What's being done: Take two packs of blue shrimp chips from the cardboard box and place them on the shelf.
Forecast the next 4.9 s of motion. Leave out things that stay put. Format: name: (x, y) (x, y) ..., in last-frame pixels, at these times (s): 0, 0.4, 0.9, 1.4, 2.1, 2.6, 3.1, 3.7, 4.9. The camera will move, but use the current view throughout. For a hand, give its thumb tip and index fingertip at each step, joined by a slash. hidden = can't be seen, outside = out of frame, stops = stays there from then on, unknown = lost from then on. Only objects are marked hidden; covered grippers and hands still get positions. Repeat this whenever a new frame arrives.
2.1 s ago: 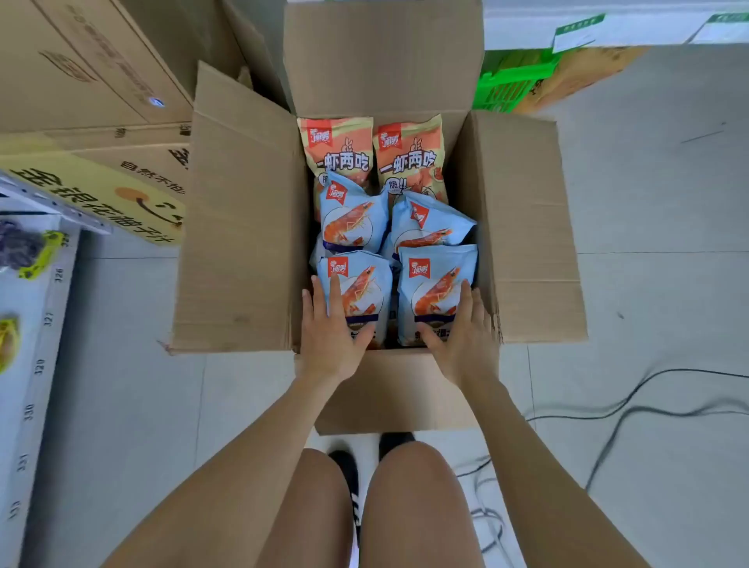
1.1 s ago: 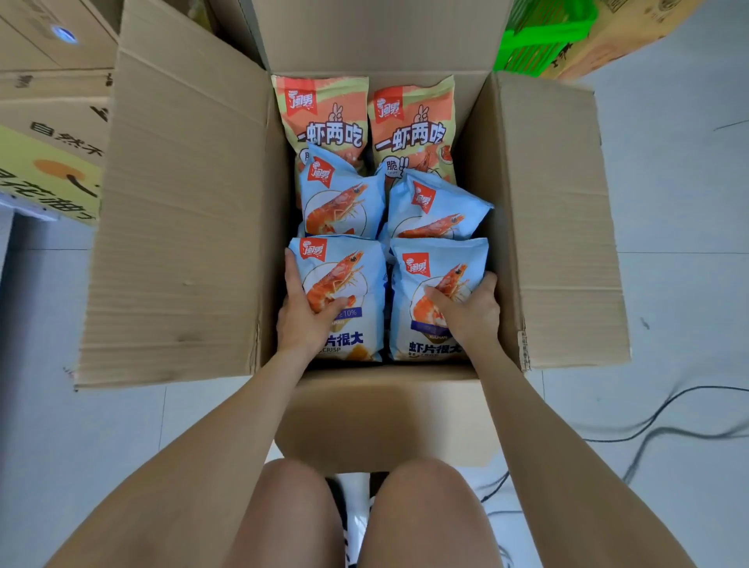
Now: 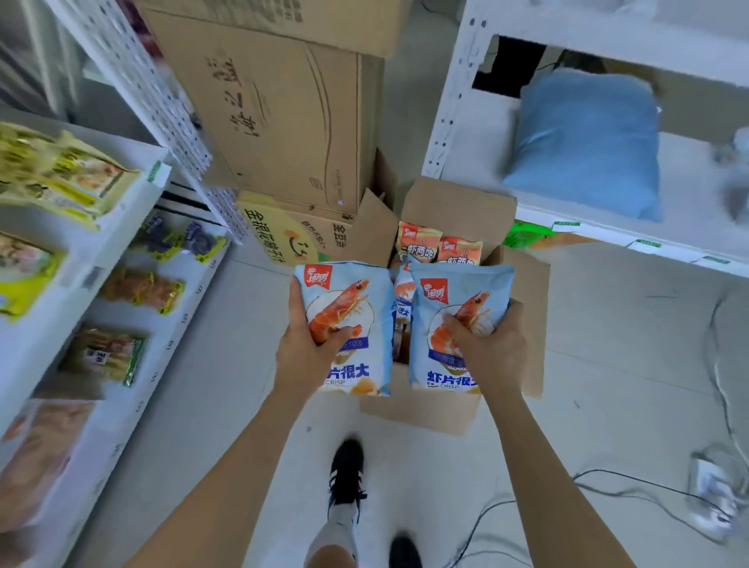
blue shrimp chips bag: (346, 328) (169, 484) hidden hidden hidden hidden hidden hidden hidden
blue shrimp chips bag: (456, 326) (358, 412) outside hidden hidden hidden hidden hidden hidden
left hand: (346, 328)/(293, 280) (187, 461)/(34, 436) unknown
right hand: (447, 315)/(489, 306) (336, 396)/(394, 341) outside unknown

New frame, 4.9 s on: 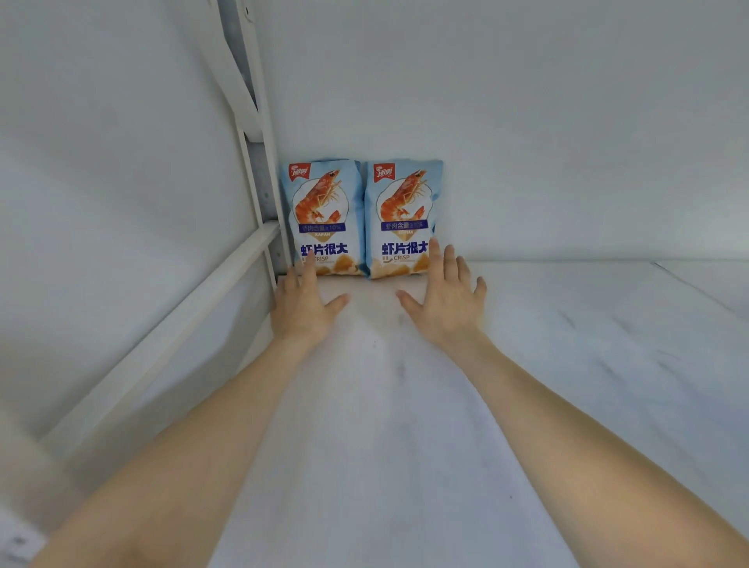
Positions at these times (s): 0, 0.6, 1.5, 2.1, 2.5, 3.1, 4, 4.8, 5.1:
left hand: (347, 292)/(307, 250) (418, 470)/(367, 378) unknown
right hand: (400, 288)/(438, 238) (493, 465)/(530, 372) unknown

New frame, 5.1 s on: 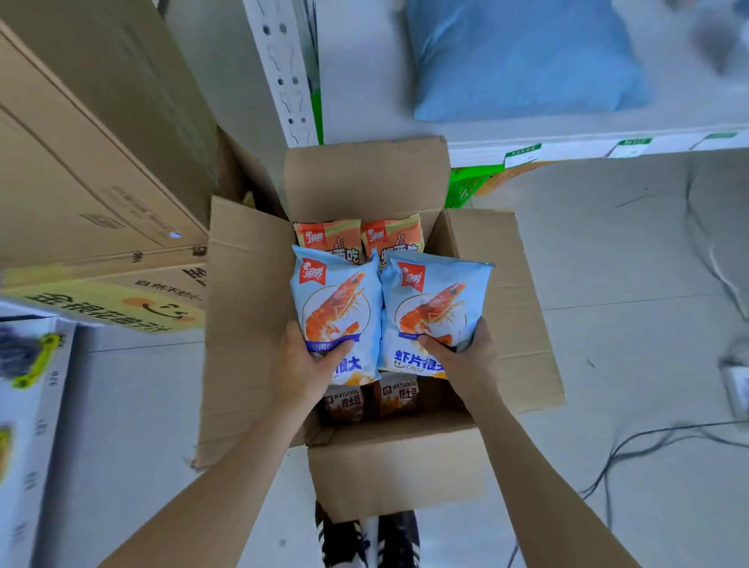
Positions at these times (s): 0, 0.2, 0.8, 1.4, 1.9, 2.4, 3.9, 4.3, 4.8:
blue shrimp chips bag: (337, 315) (324, 319) outside hidden hidden hidden hidden hidden hidden
blue shrimp chips bag: (431, 313) (439, 315) outside hidden hidden hidden hidden hidden hidden
left hand: (353, 339)/(318, 322) (343, 351)/(306, 332) outside unknown
right hand: (421, 339)/(454, 320) (428, 345)/(465, 322) outside/(512, 470) unknown

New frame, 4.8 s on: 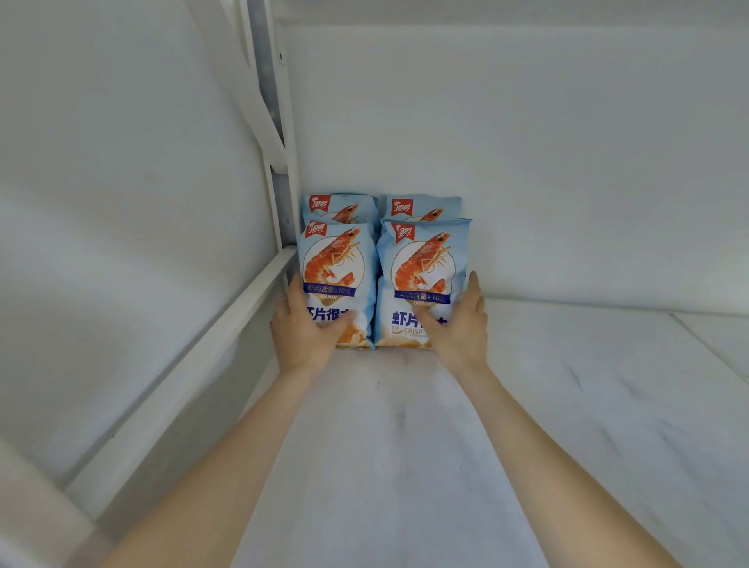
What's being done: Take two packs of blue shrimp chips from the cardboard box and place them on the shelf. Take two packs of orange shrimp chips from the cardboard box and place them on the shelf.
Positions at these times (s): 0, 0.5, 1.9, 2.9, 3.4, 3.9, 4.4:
left hand: (357, 309)/(306, 277) (360, 328)/(307, 275) outside/(406, 522) unknown
right hand: (409, 306)/(472, 275) (393, 331)/(448, 276) outside/(584, 538) unknown

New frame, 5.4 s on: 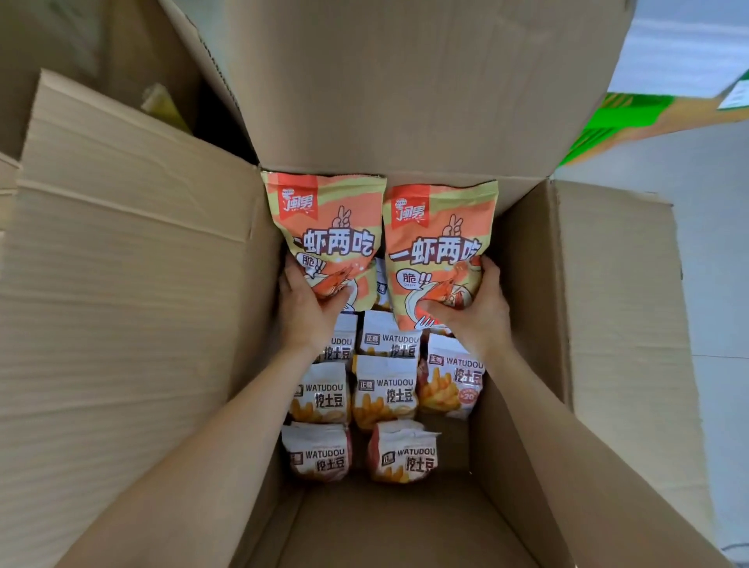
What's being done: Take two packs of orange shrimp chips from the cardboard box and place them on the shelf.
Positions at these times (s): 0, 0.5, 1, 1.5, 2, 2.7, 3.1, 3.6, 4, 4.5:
orange shrimp chips bag: (330, 242) (328, 249) (329, 302) hidden hidden hidden hidden hidden hidden hidden
orange shrimp chips bag: (437, 254) (438, 264) (502, 328) hidden hidden hidden hidden hidden hidden hidden
left hand: (351, 285)/(293, 252) (347, 295)/(299, 273) (357, 367)/(290, 326) outside unknown
right hand: (421, 306)/(473, 259) (418, 311)/(465, 277) (462, 399)/(531, 340) outside unknown

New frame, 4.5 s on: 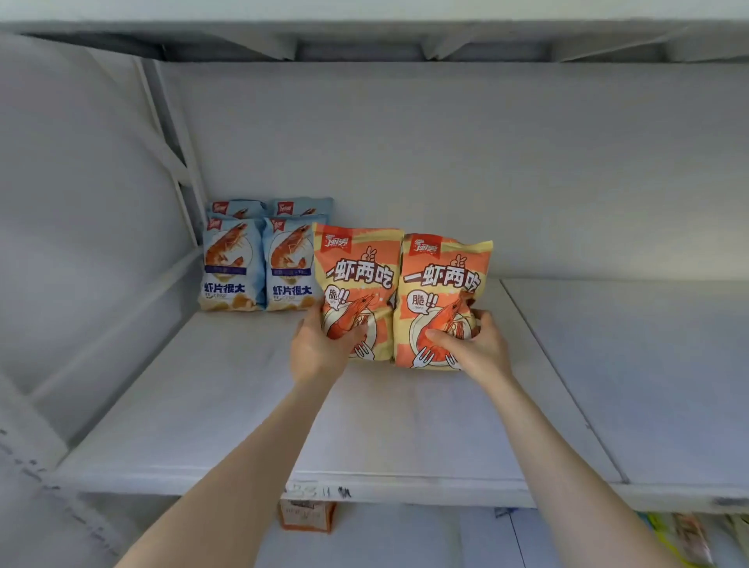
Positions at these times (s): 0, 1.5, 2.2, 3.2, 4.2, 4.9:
orange shrimp chips bag: (357, 293) (362, 244) (362, 243) (370, 251) (370, 251) hidden
orange shrimp chips bag: (440, 301) (416, 249) (416, 246) (423, 251) (423, 251) hidden
left hand: (367, 321)/(326, 296) (372, 263)/(346, 256) (375, 273)/(343, 240) (388, 345)/(366, 315) outside unknown
right hand: (426, 332)/(460, 314) (409, 265)/(427, 257) (397, 282)/(429, 237) (432, 347)/(453, 307) outside unknown

